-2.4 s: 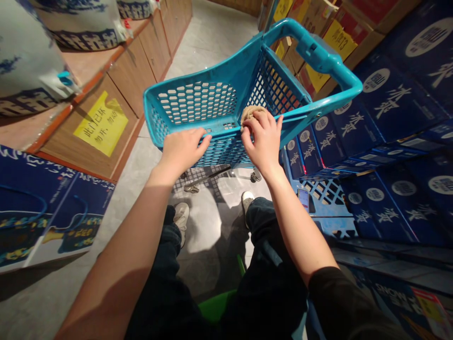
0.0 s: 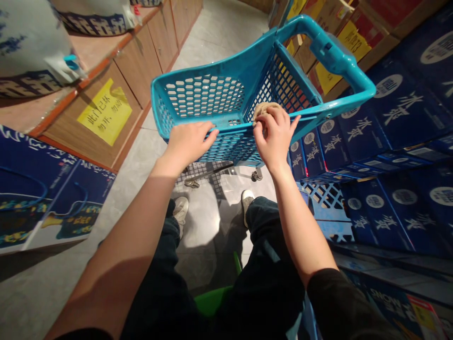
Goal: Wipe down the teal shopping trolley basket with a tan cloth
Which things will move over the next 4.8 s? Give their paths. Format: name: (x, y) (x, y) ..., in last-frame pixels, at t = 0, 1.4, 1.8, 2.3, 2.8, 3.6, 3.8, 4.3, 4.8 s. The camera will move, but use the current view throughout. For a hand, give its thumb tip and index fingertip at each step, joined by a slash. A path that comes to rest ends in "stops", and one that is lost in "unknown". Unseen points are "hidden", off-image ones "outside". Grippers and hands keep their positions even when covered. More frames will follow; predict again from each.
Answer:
tan cloth: (267, 112) (254, 114) (238, 116) (239, 117) (240, 116) (256, 110) (241, 115) stops
right hand: (256, 125)/(251, 121) (246, 130)/(241, 125) (233, 139)/(227, 127) (233, 135)/(228, 127) (235, 139)/(229, 126) (247, 134)/(241, 122) (239, 138)/(231, 126) (242, 134)/(235, 125) (241, 133)/(233, 124)

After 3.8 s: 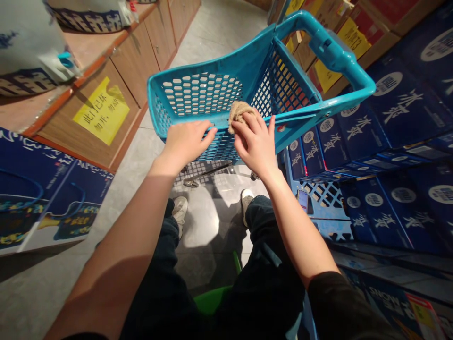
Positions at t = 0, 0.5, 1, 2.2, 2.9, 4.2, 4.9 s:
tan cloth: (240, 113) (244, 113) (242, 114) (264, 107) (231, 113) (258, 109) (239, 113)
right hand: (238, 137)/(230, 125) (240, 133)/(233, 124) (239, 133)/(232, 123) (255, 129)/(249, 117) (230, 143)/(220, 126) (248, 135)/(242, 117) (239, 137)/(229, 124)

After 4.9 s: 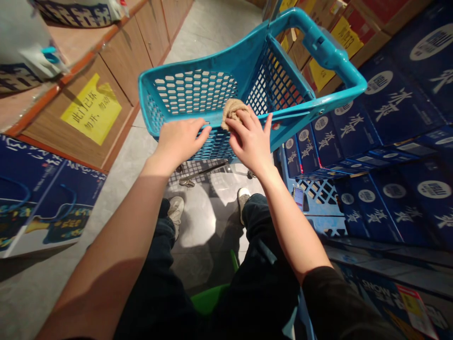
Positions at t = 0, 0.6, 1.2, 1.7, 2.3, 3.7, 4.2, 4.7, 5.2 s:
tan cloth: (234, 111) (252, 107) (251, 106) (252, 105) (231, 111) (251, 105) stops
right hand: (234, 135)/(223, 123) (246, 129)/(238, 117) (241, 132)/(235, 118) (242, 132)/(236, 117) (231, 139)/(222, 123) (240, 135)/(234, 116) stops

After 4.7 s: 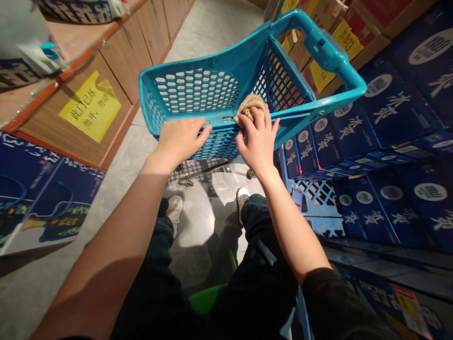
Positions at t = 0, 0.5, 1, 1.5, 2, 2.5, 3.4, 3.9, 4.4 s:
right hand: (241, 135)/(235, 117) (243, 134)/(237, 117) (245, 133)/(239, 117) (246, 131)/(238, 116) (250, 130)/(243, 116) (245, 133)/(238, 117) stops

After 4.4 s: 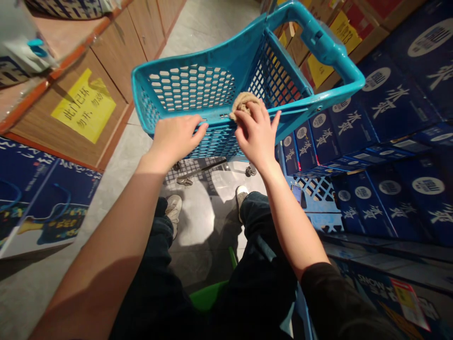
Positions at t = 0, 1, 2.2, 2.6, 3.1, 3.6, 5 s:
tan cloth: (243, 104) (235, 107) (251, 103) (250, 104) (249, 104) (253, 103) (235, 106)
right hand: (241, 129)/(232, 114) (234, 133)/(224, 118) (244, 129)/(236, 115) (244, 128)/(235, 116) (244, 129)/(235, 115) (245, 126)/(239, 114) (233, 131)/(224, 118)

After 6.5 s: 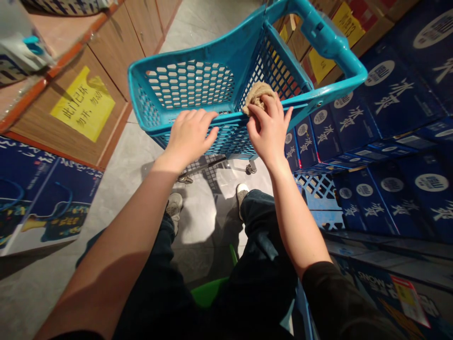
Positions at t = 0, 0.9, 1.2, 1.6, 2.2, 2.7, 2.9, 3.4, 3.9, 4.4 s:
tan cloth: (259, 96) (244, 97) (255, 95) (264, 93) (268, 92) (270, 92) (254, 94) (244, 98) (250, 97) (253, 97)
left hand: (215, 129)/(218, 116) (207, 114)/(210, 113) (214, 127)/(221, 113) (217, 131)/(222, 113) (217, 134)/(224, 114) (219, 132)/(225, 114) stops
right hand: (251, 121)/(243, 109) (238, 130)/(231, 112) (244, 128)/(238, 109) (255, 123)/(248, 107) (255, 118)/(249, 108) (259, 120)/(252, 107) (245, 129)/(239, 111) (239, 129)/(232, 112) (241, 130)/(235, 111) (244, 127)/(238, 109)

